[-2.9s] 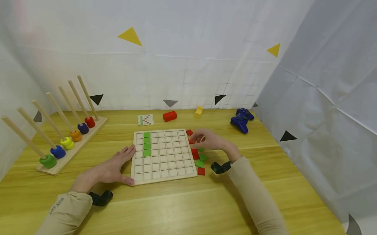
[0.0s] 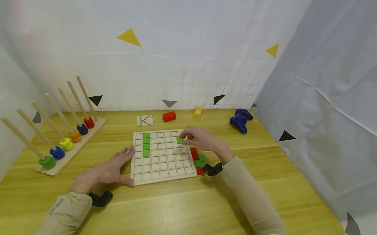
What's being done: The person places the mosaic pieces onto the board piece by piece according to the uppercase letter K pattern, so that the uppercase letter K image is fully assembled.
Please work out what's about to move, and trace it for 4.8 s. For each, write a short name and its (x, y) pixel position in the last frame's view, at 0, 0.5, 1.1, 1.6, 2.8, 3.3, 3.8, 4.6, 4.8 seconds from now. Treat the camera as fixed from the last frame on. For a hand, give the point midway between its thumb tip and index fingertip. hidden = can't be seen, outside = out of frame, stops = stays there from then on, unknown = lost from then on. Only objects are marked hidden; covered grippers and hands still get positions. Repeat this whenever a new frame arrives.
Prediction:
green square mosaic tile: (180, 140) (156, 147) (146, 158) stops
right hand: (185, 142) (161, 148) (151, 159) (151, 163) (151, 161) (157, 154) (183, 150) (206, 154) (206, 156)

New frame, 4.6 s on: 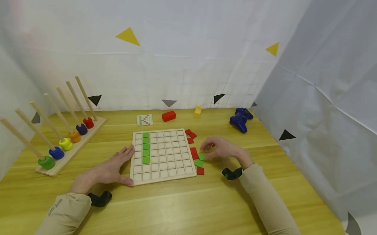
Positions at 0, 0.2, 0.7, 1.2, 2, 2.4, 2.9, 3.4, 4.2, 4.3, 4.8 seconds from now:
green square mosaic tile: (201, 156) (201, 156) (201, 156) (202, 155) (202, 156) (200, 153) (181, 148) (154, 156) (146, 169) stops
right hand: (206, 154) (206, 155) (205, 157) (206, 156) (207, 157) (205, 154) (186, 150) (160, 158) (151, 169) stops

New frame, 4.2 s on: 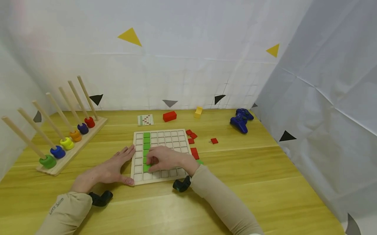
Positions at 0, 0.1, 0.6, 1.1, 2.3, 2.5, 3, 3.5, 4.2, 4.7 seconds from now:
right hand: (152, 169) (152, 169) (152, 169) (152, 168) (172, 156) (184, 155) (204, 158) (204, 162) (206, 161) (207, 161)

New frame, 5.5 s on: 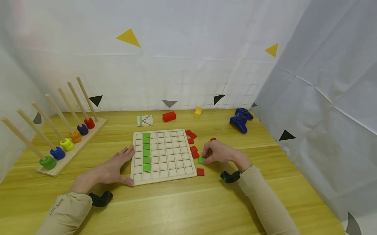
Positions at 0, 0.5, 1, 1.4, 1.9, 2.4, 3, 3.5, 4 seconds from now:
green square mosaic tile: (201, 160) (194, 158) (173, 160) (157, 162) (148, 173) (146, 176) stops
right hand: (206, 161) (199, 159) (179, 162) (163, 164) (154, 173) (153, 176) stops

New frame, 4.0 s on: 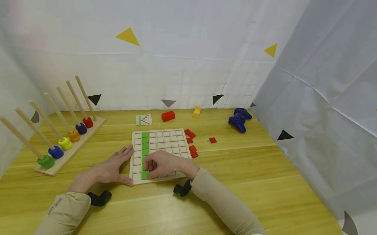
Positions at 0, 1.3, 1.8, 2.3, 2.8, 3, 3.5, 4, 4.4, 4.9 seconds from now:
red square mosaic tile: (213, 140) (213, 140) (212, 139) (212, 139) (211, 139) (209, 138) (196, 136) (178, 134) (173, 133) (172, 133)
right hand: (150, 175) (160, 152) (194, 135) (215, 139) (214, 141) (213, 140) (200, 138) (181, 136) (176, 134) (176, 134)

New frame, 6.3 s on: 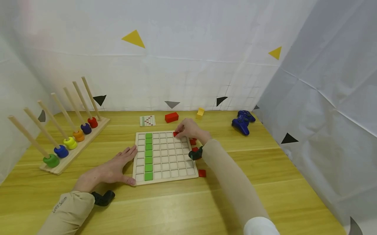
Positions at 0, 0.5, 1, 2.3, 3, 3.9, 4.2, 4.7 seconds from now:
red square mosaic tile: hidden hidden (194, 136) (199, 138) (199, 138) (172, 139) stops
right hand: (179, 134) (194, 132) (199, 136) (204, 139) (204, 138) (177, 140) (175, 141) (174, 141)

